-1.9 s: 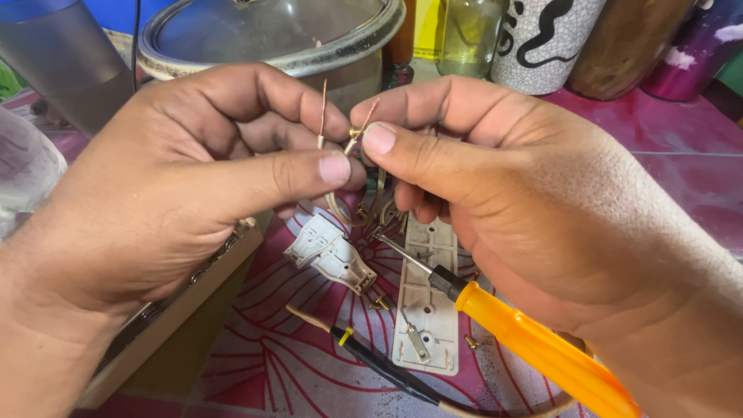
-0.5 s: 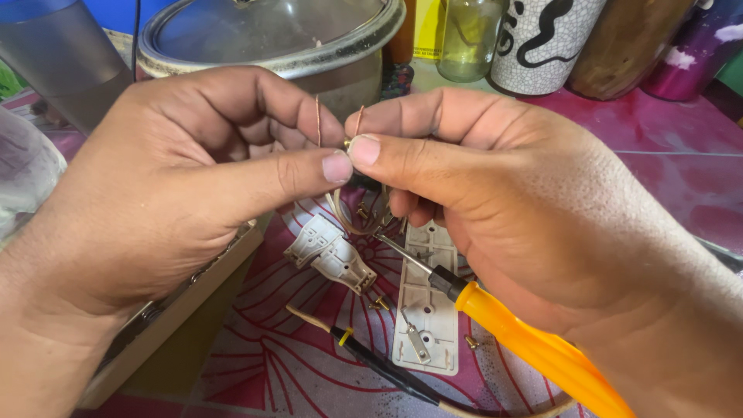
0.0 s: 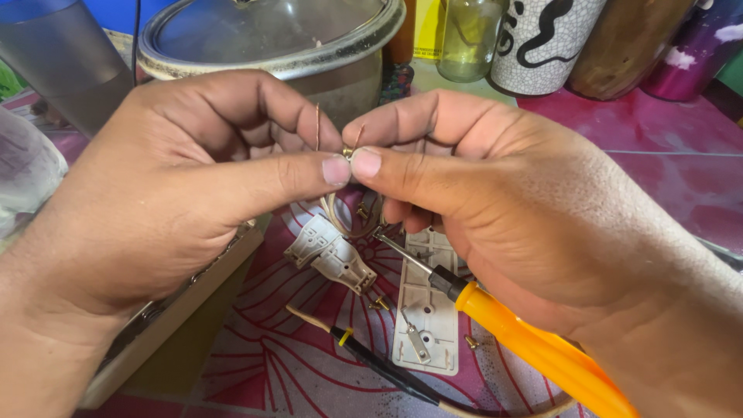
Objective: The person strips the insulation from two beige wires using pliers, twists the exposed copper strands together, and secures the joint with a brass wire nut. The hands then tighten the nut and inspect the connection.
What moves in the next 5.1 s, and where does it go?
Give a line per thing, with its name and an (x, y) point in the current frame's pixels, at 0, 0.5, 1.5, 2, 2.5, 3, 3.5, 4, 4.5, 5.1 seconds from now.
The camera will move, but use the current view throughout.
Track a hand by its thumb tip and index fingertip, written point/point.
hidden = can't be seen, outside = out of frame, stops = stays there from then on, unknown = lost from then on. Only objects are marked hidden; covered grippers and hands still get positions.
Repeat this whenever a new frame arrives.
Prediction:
beige two-core wire with stripped ends: (334, 214) (333, 211) (326, 218) (324, 219) (327, 218) (329, 216) (337, 216) (333, 203) (338, 209) (348, 205)
small brass screw: (347, 152) (348, 151) (351, 157) (350, 159) (354, 159) (359, 158) (363, 161) (351, 141) stops
left hand: (333, 173)/(329, 158) (331, 169)/(340, 157) (336, 174)/(347, 160) (333, 179)/(345, 166) (332, 181)/(345, 164) (336, 176)/(341, 148) (342, 175)/(366, 106) (330, 164)/(348, 126) (339, 163)/(358, 161) (340, 164)/(351, 167)
right hand: (380, 162)/(354, 150) (384, 164)/(357, 149) (381, 155)/(361, 169) (376, 155)/(360, 167) (372, 156)/(368, 185) (384, 139)/(377, 183) (396, 145)/(377, 180) (387, 154)/(361, 182) (370, 159)/(366, 168) (371, 157)/(372, 167)

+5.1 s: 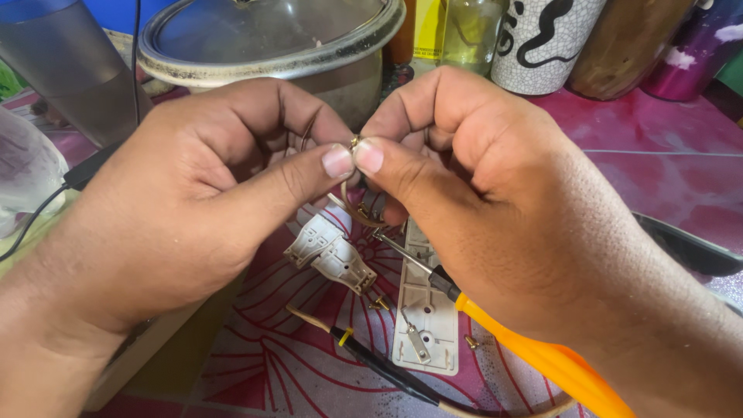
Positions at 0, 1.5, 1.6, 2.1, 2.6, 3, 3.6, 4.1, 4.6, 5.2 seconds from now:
small brass screw: (355, 143) (350, 156) (350, 157) (356, 153) (362, 148) (359, 171) (353, 164) (352, 159) (354, 151) (365, 151)
left hand: (339, 164)/(350, 167) (332, 183)/(320, 172) (329, 182)/(317, 168) (337, 178)/(325, 172) (339, 171)/(336, 133) (340, 192)/(337, 182) (331, 191)/(321, 172) (332, 186)/(321, 173) (345, 179)/(323, 161) (340, 187)/(343, 177)
right hand: (370, 158)/(371, 167) (357, 182)/(362, 191) (357, 182)/(363, 190) (365, 176)/(369, 186) (372, 171)/(377, 171) (365, 195)/(367, 189) (366, 185)/(358, 182) (365, 183)/(346, 170) (367, 169)/(362, 182) (374, 164)/(369, 175)

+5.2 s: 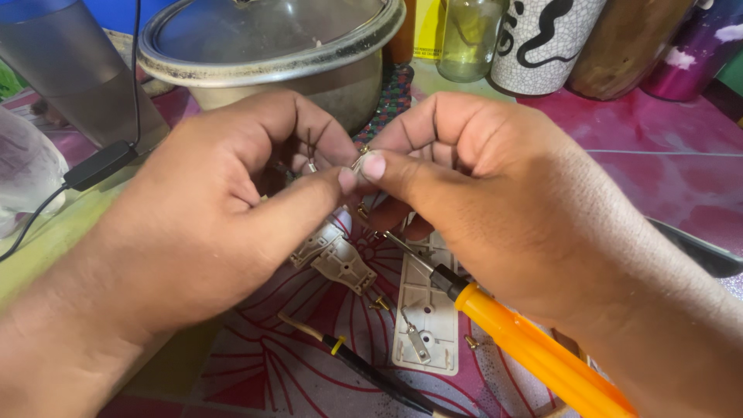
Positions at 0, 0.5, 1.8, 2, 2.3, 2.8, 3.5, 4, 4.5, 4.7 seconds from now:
beige two-core wire with stripped ends: (355, 200) (349, 208) (321, 219) (317, 222) (318, 225) (323, 225) (333, 206) (362, 150) (366, 161) (367, 162)
small brass screw: (365, 151) (358, 149) (359, 145) (355, 151) (356, 154) (355, 149) (352, 125) (360, 124) (365, 135) (366, 137)
left hand: (340, 187)/(343, 177) (333, 170)/(352, 171) (321, 153)/(347, 177) (318, 161)/(347, 175) (321, 163)/(346, 179) (329, 158)/(349, 180) (321, 151)/(347, 151) (348, 174)/(360, 155) (344, 185)/(363, 165) (340, 188)/(358, 166)
right hand: (374, 164)/(369, 175) (371, 168)/(358, 170) (381, 161)/(367, 168) (376, 166)/(362, 171) (377, 165)/(361, 172) (371, 168)/(378, 160) (353, 165)/(375, 137) (376, 139)/(395, 130) (382, 146)/(411, 135) (383, 150)/(410, 138)

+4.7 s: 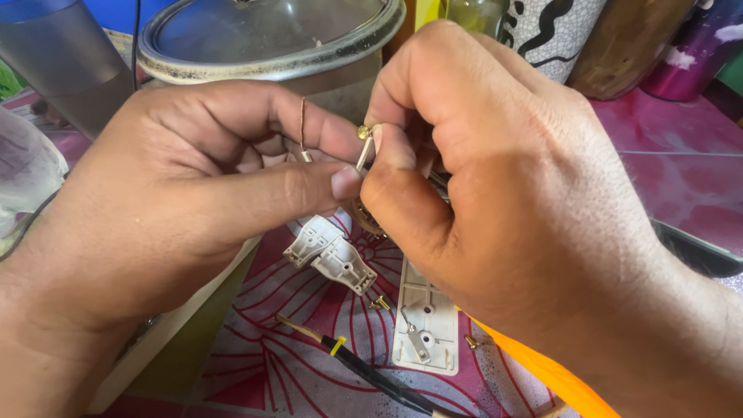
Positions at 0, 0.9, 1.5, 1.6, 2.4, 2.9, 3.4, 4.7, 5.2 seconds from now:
beige two-core wire with stripped ends: (365, 157) (355, 208) (342, 202) (343, 202) (359, 201) (355, 205) (341, 208) (341, 212) (339, 220)
small brass screw: (363, 132) (367, 126) (355, 119) (354, 117) (361, 120) (352, 131) (343, 134) (334, 136) (339, 147)
left hand: (338, 183)/(355, 161) (339, 179)/(360, 155) (329, 168)/(349, 146) (329, 168)/(352, 145) (343, 174)/(356, 141) (320, 130)/(341, 143) (310, 131)/(329, 156) (303, 143)/(311, 140) (307, 154)/(314, 146)
right hand: (380, 145)/(406, 132) (381, 142)/(410, 126) (388, 137)/(406, 117) (375, 141)/(399, 120) (390, 131)/(389, 143) (381, 144)/(381, 144) (372, 148)/(377, 149) (359, 162)/(363, 159) (372, 149)/(341, 142)

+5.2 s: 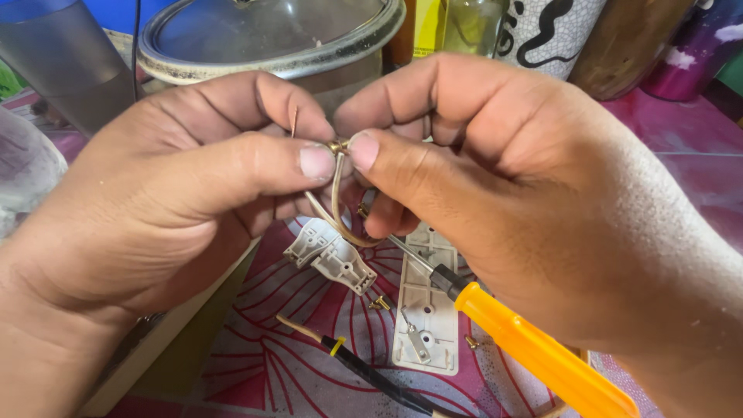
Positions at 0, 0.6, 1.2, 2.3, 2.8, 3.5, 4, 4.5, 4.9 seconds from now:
beige two-core wire with stripped ends: (338, 221) (351, 215) (336, 205) (317, 220) (319, 221) (332, 212) (325, 218) (327, 207) (327, 207)
small brass screw: (338, 147) (356, 139) (350, 129) (348, 143) (346, 144) (354, 140) (352, 141) (357, 140) (359, 141)
left hand: (306, 155)/(313, 147) (327, 171)/(347, 135) (338, 155)/(345, 135) (315, 153)/(338, 158) (316, 160)/(339, 158) (332, 157)/(349, 146) (336, 156)/(346, 142) (342, 154)/(340, 128) (343, 153)/(336, 128)
right hand: (371, 150)/(340, 143) (382, 160)/(396, 146) (377, 159)/(378, 156) (362, 160)/(380, 137) (362, 159)/(381, 144) (375, 146)/(398, 136) (373, 148)/(392, 137) (376, 152)/(389, 156) (382, 141)/(386, 160)

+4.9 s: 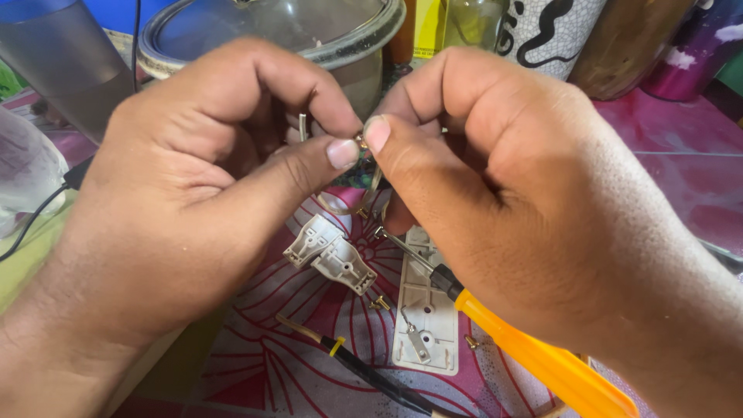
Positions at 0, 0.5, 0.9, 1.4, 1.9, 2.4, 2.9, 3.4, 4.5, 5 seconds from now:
beige two-core wire with stripped ends: (330, 208) (332, 207) (335, 207) (330, 210) (331, 211) (331, 213) (332, 213) (330, 213) (323, 230) (319, 236)
small brass screw: (361, 142) (365, 149) (379, 156) (365, 136) (360, 133) (367, 141) (372, 149) (376, 147) (366, 173) (358, 168)
left hand: (345, 154)/(339, 129) (346, 160)/(338, 137) (347, 165)/(341, 149) (344, 154)/(342, 136) (340, 153)/(337, 134) (350, 172)/(339, 141) (350, 171)/(336, 141) (339, 159)/(315, 29) (330, 183)/(340, 111) (323, 180)/(338, 115)
right hand: (384, 142)/(388, 161) (395, 139)/(390, 188) (411, 139)/(417, 179) (402, 133)/(404, 181) (391, 166)/(375, 115) (373, 179)/(375, 118) (379, 183)/(381, 183) (385, 176)/(401, 172) (379, 201)/(374, 179) (383, 186)/(376, 156)

